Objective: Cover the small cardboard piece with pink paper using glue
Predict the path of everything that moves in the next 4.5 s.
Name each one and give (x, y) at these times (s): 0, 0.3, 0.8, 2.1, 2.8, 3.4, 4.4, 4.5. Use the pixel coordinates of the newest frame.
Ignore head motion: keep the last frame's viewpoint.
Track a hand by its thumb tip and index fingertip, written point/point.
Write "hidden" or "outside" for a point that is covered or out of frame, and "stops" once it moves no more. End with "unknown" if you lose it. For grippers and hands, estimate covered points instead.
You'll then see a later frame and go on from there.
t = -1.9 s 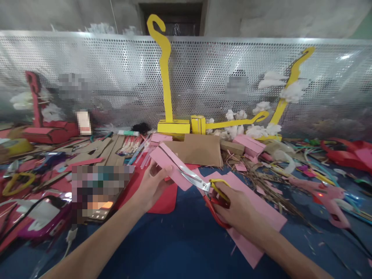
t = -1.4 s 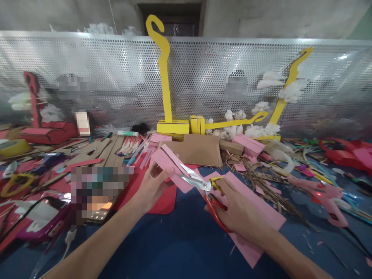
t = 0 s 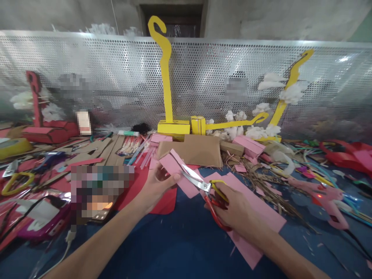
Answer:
small cardboard box covered in pink paper: (178, 173) (179, 172) (181, 176) (183, 180) (185, 182) (185, 182) (183, 179) (182, 179)
left hand: (179, 175)/(176, 160) (179, 174)/(175, 157) (181, 178)/(178, 165) (186, 185)/(183, 165) (187, 187)/(185, 169) (187, 187)/(185, 166) (186, 181)/(183, 168) (186, 180)/(184, 166)

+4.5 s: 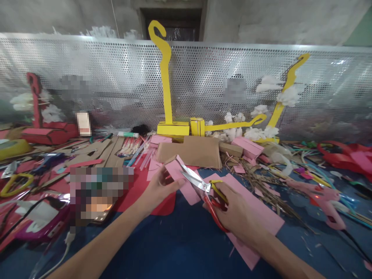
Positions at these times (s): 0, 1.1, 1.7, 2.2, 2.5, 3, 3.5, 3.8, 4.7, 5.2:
small cardboard box covered in pink paper: (182, 180) (178, 188) (191, 188) (180, 174) (166, 162) stops
scissors with red and yellow handles: (208, 188) (216, 180) (220, 179) (210, 184) (204, 191) stops
left hand: (185, 181)/(183, 168) (175, 179)/(191, 184) (168, 166)/(191, 186) (178, 172)/(179, 168) (165, 162)/(167, 159) (163, 162)/(164, 159) (164, 162)/(163, 161) (164, 161)/(164, 157) (165, 163)/(162, 157) (165, 162)/(160, 154)
right hand: (208, 200)/(210, 194) (213, 190)/(214, 189) (214, 190)/(213, 181) (208, 202)/(209, 192) (211, 210)/(211, 205) (208, 211)/(210, 207) (209, 211)/(212, 209) (209, 206)/(210, 201) (203, 208)/(209, 200) (205, 207)/(208, 199)

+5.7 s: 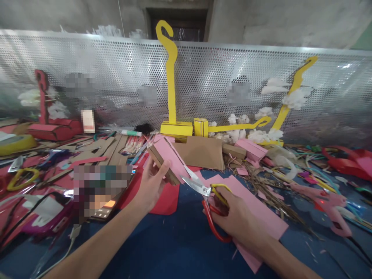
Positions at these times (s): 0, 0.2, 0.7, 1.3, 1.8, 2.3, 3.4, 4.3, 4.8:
left hand: (169, 162)/(165, 152) (170, 162)/(166, 154) (170, 162)/(165, 153) (163, 157)/(160, 153) (163, 157)/(160, 153) (165, 157)/(160, 152) (167, 159)/(163, 155) stops
right hand: (210, 208)/(210, 198) (211, 208)/(211, 200) (212, 210)/(211, 200) (214, 210)/(211, 198) (215, 209)/(212, 196) (215, 209)/(212, 197) (210, 206)/(212, 196) (213, 203)/(217, 201) (215, 201)/(216, 198)

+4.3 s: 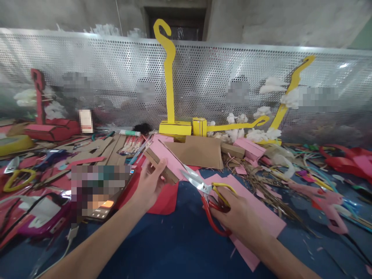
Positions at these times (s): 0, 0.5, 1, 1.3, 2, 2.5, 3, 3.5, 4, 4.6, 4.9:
left hand: (167, 161)/(163, 157) (167, 160)/(163, 158) (166, 160)/(162, 157) (169, 163)/(165, 154) (172, 165)/(166, 152) stops
right hand: (211, 202)/(215, 201) (213, 201)/(214, 198) (214, 197)/(217, 191) (213, 199)/(213, 192) (212, 202)/(215, 200) (212, 205)/(214, 203) (214, 201)/(215, 202) (213, 200)/(214, 195) (211, 200)/(213, 190) (213, 202)/(213, 198) (213, 200)/(213, 197)

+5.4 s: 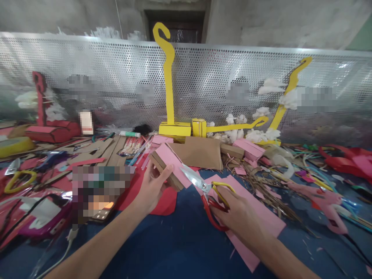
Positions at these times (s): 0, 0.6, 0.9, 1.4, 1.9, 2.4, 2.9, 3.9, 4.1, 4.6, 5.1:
small cardboard box covered in pink paper: (170, 167) (172, 168) (174, 172) (177, 180) (176, 188) (176, 188) (175, 189) (174, 190) (175, 191) (175, 186) (177, 186)
scissors with red and yellow handles: (207, 188) (216, 181) (215, 182) (212, 183) (212, 186) (211, 188) (212, 189) (211, 190) (213, 190) (222, 179) (220, 181)
left hand: (172, 166)/(169, 160) (173, 166)/(166, 152) (175, 169)/(168, 152) (181, 176)/(175, 160) (185, 184)/(185, 173) (182, 187)/(182, 171) (180, 190)/(184, 174) (179, 191)/(181, 178) (180, 191)/(180, 175) (181, 177)/(180, 170) (178, 171)/(183, 173)
right hand: (214, 199)/(214, 197) (211, 198)/(219, 189) (212, 196)/(219, 188) (219, 198)/(216, 189) (220, 202)/(222, 198) (224, 203)/(228, 202) (221, 201)/(221, 196) (217, 203)/(216, 192) (220, 201)/(217, 193) (218, 194)/(223, 188) unknown

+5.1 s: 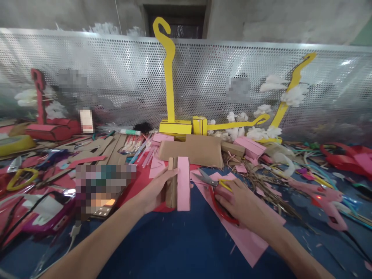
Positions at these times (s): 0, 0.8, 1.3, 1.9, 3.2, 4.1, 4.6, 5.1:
small cardboard box covered in pink paper: (178, 184) (188, 192) (189, 192) (188, 192) (188, 188) stops
left hand: (179, 169)/(183, 170) (188, 180)/(190, 167) (190, 179)/(187, 164) (190, 180)/(190, 166) (192, 193)/(190, 175) (189, 189)/(188, 173) (192, 183)/(189, 171) (191, 182)/(190, 170)

